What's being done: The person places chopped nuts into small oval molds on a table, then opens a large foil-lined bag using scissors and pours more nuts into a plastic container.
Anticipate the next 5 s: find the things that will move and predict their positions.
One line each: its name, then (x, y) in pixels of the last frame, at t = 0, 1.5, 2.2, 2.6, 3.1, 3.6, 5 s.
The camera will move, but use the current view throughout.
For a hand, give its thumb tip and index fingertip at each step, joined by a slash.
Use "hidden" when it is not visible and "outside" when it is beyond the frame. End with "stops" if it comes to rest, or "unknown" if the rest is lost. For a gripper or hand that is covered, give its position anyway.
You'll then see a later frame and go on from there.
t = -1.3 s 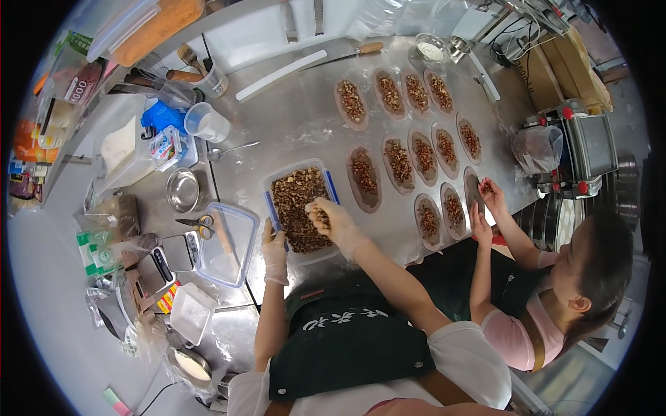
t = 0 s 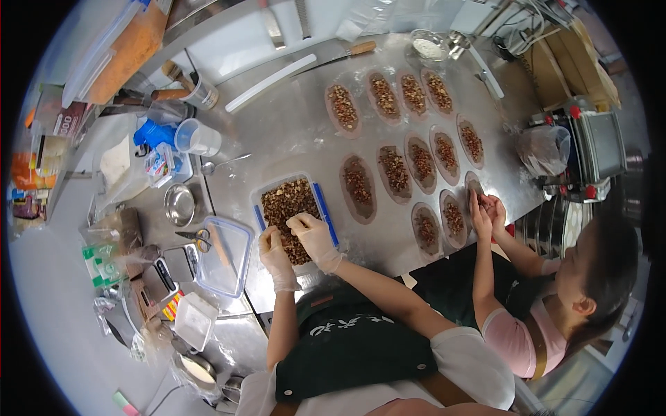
handful of chopped nuts: (296, 228) (422, 165) (411, 151) (428, 162) (439, 173) (432, 171) (436, 180)
left hand: (276, 233)/(276, 228) (414, 174)/(410, 159) (406, 158)/(404, 143) (410, 166)/(410, 153) (398, 131)/(397, 129) (417, 178)/(415, 173) (419, 187)/(417, 180)
right hand: (293, 222)/(291, 224) (427, 156)/(425, 156) (413, 139)/(413, 139) (433, 152)/(427, 154) (448, 163)/(440, 160) (439, 163)/(436, 157) (440, 173)/(441, 168)

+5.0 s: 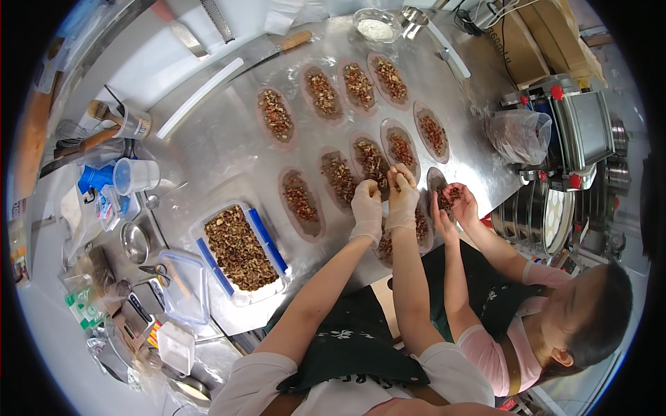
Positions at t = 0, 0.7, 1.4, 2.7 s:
handful of chopped nuts: hidden hidden (236, 239) (307, 215)
left hand: (377, 192)/(374, 184) (242, 267)/(236, 261) (227, 264)/(218, 251) (291, 225)/(281, 208)
right hand: (400, 174)/(401, 168) (278, 246)/(270, 244) (228, 250)/(229, 238) (310, 201)/(304, 207)

